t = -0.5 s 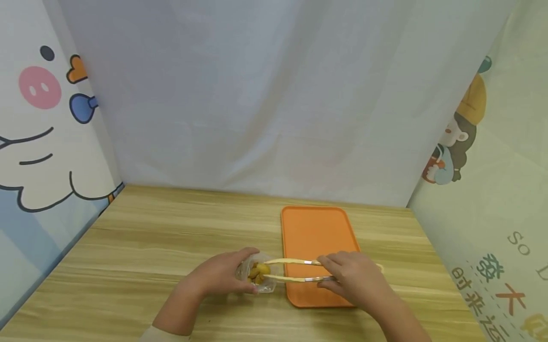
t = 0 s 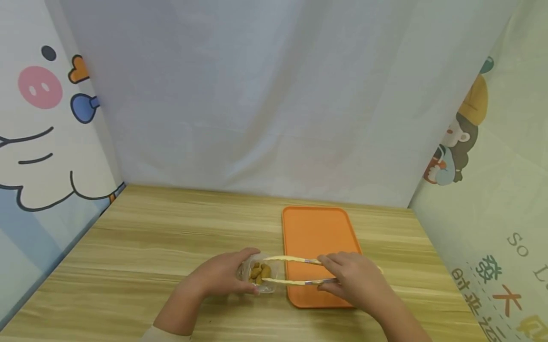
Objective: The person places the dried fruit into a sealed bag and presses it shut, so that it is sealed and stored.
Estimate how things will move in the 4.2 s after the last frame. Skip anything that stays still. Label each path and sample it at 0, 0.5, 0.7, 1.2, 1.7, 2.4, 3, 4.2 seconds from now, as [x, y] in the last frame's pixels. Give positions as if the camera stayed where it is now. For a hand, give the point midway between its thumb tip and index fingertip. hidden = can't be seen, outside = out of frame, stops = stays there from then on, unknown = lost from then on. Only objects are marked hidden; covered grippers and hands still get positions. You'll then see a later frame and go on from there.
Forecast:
yellow-tipped metal tongs: [314, 272] [350, 268] [370, 264] [408, 266] [411, 271] [413, 280] [413, 283] [402, 276]
right hand: [313, 270] [339, 264] [355, 259] [393, 255] [400, 262] [399, 265] [396, 272] [396, 251]

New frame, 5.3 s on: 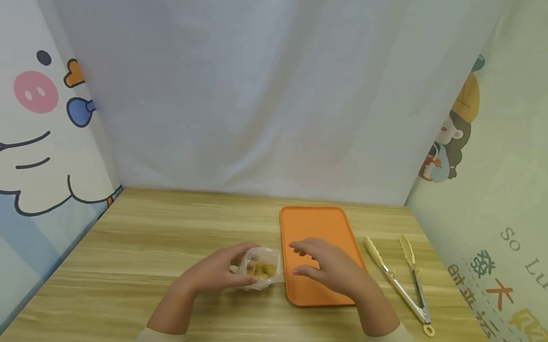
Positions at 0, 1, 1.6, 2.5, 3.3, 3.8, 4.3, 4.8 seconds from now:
clear zip bag of dried fruit: [260, 269] [268, 292] [279, 284] [294, 267] [295, 265] [296, 264] [299, 261] [305, 262]
left hand: [259, 258] [265, 275] [265, 274] [266, 277] [266, 275] [266, 276] [266, 273] [266, 252]
right hand: [288, 254] [285, 277] [297, 259] [318, 239] [325, 233] [326, 233] [326, 235] [321, 240]

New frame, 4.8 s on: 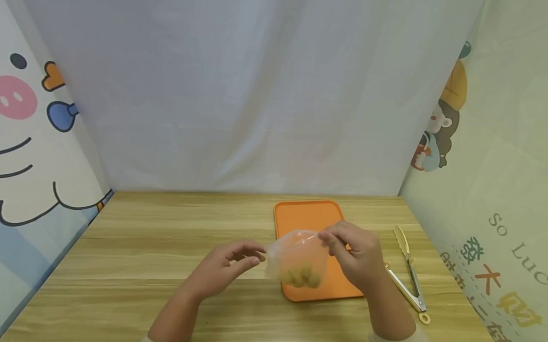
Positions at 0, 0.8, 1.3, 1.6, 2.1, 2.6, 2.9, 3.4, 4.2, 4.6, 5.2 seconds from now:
clear zip bag of dried fruit: [299, 259] [283, 269] [256, 265] [259, 260] [254, 257] [257, 262] [258, 263] [264, 266] [267, 272] [269, 278] [276, 276]
left hand: [260, 251] [256, 252] [237, 240] [226, 234] [218, 230] [218, 231] [220, 231] [224, 232] [238, 240] [239, 238] [243, 241]
right hand: [314, 236] [307, 244] [283, 262] [276, 294] [274, 291] [280, 294] [282, 295] [289, 297] [288, 254] [292, 248] [297, 243]

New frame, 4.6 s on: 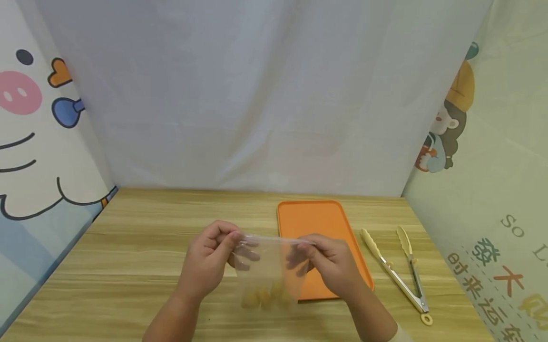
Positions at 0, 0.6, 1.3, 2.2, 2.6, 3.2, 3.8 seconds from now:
left hand: [240, 232] [244, 234] [243, 244] [242, 246] [242, 245] [246, 248] [247, 251]

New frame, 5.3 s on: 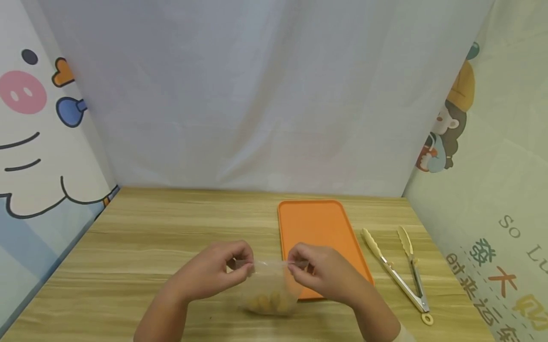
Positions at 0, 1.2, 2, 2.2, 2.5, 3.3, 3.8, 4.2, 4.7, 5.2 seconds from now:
left hand: [250, 263] [255, 264] [260, 264] [261, 263] [261, 264] [264, 265] [265, 265] [267, 267] [268, 266] [272, 267]

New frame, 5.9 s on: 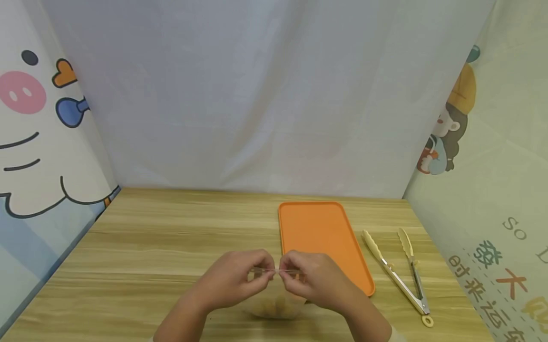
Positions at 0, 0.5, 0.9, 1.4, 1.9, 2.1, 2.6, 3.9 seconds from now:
clear zip bag of dried fruit: [277, 294] [274, 292] [273, 288] [271, 286] [271, 284] [270, 283] [267, 276] hidden
left hand: [269, 268] [263, 264] [257, 260] [251, 257] [246, 253] [245, 253] [241, 247] unknown
right hand: [280, 268] [284, 263] [288, 260] [292, 255] [295, 252] [296, 251] [296, 247] unknown

